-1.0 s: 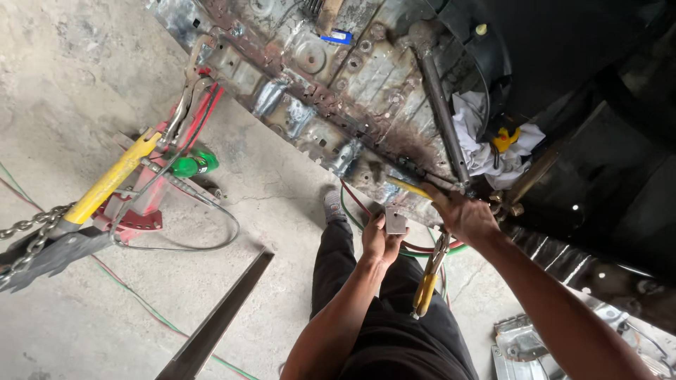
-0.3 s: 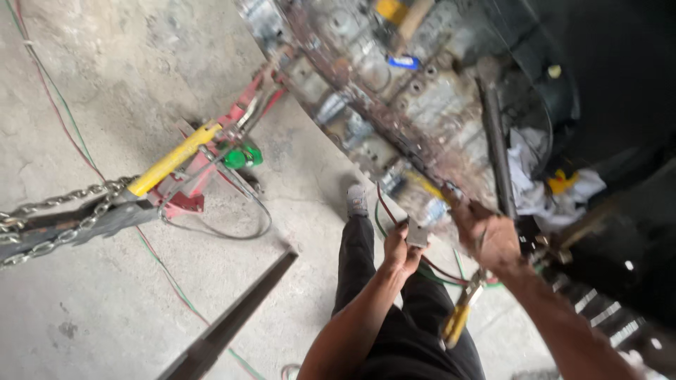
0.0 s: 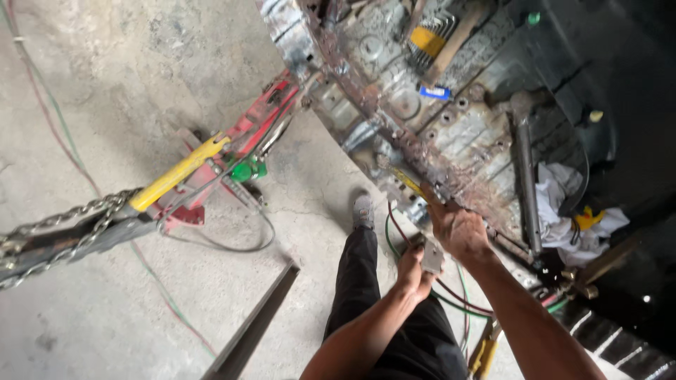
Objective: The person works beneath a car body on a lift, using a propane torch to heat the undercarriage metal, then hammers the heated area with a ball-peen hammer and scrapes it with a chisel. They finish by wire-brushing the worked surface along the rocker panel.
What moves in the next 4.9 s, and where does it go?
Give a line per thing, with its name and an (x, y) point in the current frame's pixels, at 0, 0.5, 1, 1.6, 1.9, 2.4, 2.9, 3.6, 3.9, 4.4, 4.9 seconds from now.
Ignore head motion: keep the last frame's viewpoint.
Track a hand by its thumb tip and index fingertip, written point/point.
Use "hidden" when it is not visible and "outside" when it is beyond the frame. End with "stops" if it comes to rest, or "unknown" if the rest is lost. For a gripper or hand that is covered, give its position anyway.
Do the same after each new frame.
yellow-handled hammer: (414, 187) (429, 204) (422, 197) (441, 299) (421, 325) (386, 269) (378, 289) (363, 304) (374, 289) (368, 295) (336, 301)
small metal block with a hole: (431, 258) (433, 256) (423, 247) (396, 257) (400, 210) (406, 156) (459, 127) (465, 127) stops
wooden wire brush: (455, 41) (455, 41) (455, 41) (455, 41) (455, 41) (455, 41) (455, 41) (449, 55) (397, 211) (374, 256) (403, 245)
left hand: (423, 239)/(432, 231) (427, 240)/(436, 235) (417, 236)/(428, 232) (382, 246)/(393, 249) (379, 218)/(394, 202) (376, 164)/(401, 161) (419, 141)/(452, 140) (450, 48)/(469, 9) (385, 208)/(394, 201) (382, 254)/(377, 249) (403, 249)/(410, 237)
right hand: (431, 212)/(428, 181) (455, 224)/(436, 196) (442, 229)/(436, 201) (435, 327)/(438, 312) (410, 331)/(403, 328) (379, 274)/(374, 266) (365, 295)/(359, 286) (349, 302)/(344, 297) (356, 289)/(353, 280) (352, 277)/(355, 281) (322, 292)/(321, 287)

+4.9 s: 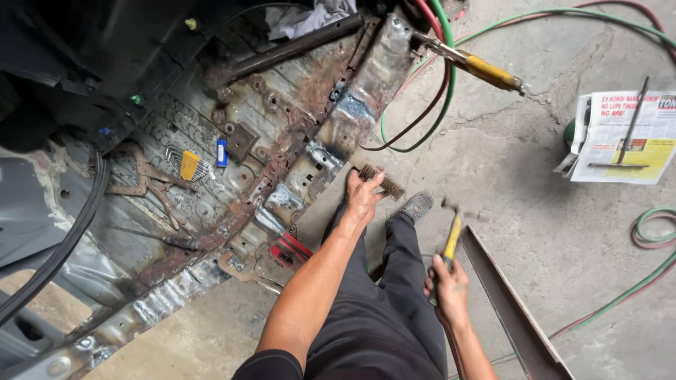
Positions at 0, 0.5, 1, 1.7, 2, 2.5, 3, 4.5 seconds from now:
yellow-handled hammer: (452, 241) (415, 234) (442, 261) (441, 245) (410, 237) (414, 243) (441, 256) (386, 253)
wooden wire brush: (375, 177) (380, 177) (376, 167) (373, 174) (375, 176) (366, 184) (369, 190) (355, 198)
left hand: (384, 172)/(374, 162) (381, 167)/(372, 156) (386, 163)/(375, 157) (384, 166)/(374, 161) (385, 170)/(376, 164) (376, 175)/(366, 167) (379, 180)/(369, 174) (362, 190)/(357, 187)
right hand: (437, 258)/(437, 256) (403, 250)/(402, 247) (421, 257)/(422, 257) (432, 267)/(431, 261) (404, 268)/(404, 265) (412, 269)/(409, 264) (426, 266)/(426, 267) (390, 283)/(392, 281)

